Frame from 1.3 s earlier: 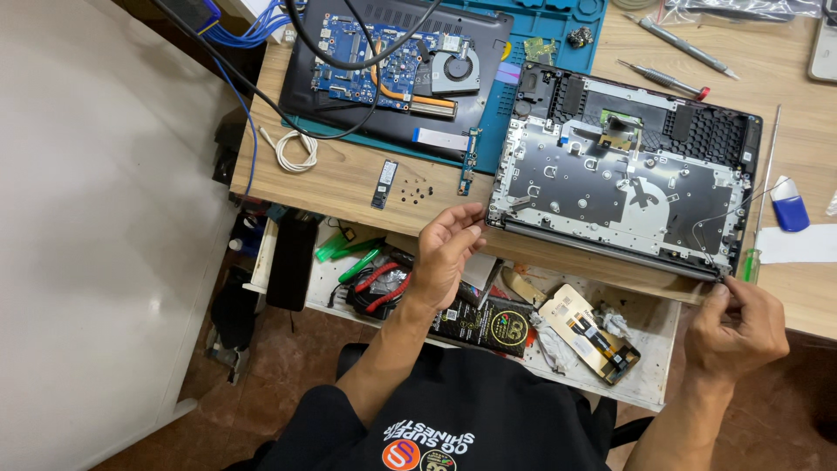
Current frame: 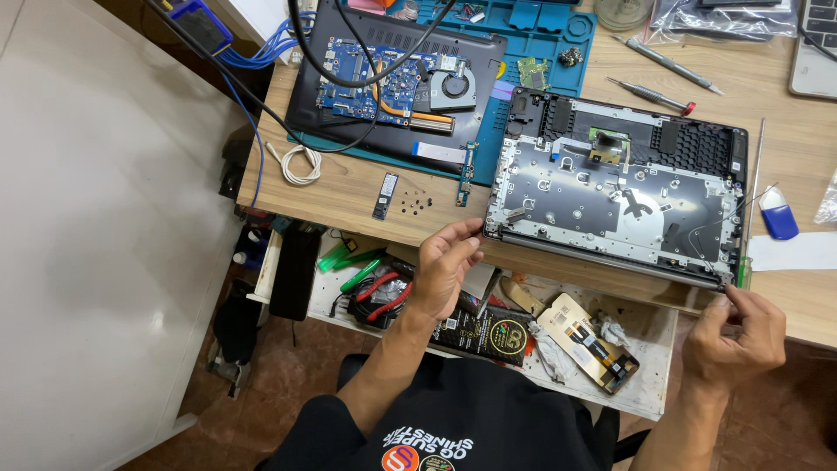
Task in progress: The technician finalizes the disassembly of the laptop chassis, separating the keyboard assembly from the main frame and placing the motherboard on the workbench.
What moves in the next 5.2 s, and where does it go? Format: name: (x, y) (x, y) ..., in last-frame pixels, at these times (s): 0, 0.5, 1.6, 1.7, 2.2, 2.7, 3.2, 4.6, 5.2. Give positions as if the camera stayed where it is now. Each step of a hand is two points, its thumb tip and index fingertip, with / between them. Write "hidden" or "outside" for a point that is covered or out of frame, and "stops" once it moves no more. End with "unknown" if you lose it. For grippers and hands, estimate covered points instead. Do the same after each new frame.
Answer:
left hand: (477, 240)/(483, 220) (477, 242)/(483, 220) (477, 243)/(477, 220) (478, 242)/(477, 221) (476, 247)/(475, 224) (461, 301)/(471, 279) (448, 456)/(451, 464) (498, 252)/(494, 242) (511, 248)/(507, 225)
right hand: (726, 298)/(728, 284) (725, 299)/(729, 285) (723, 296)/(724, 285) (722, 297)/(723, 285) (711, 293)/(715, 283) (704, 342)/(706, 327) (614, 453)/(614, 444) (711, 277)/(714, 267) (708, 272)/(706, 260)

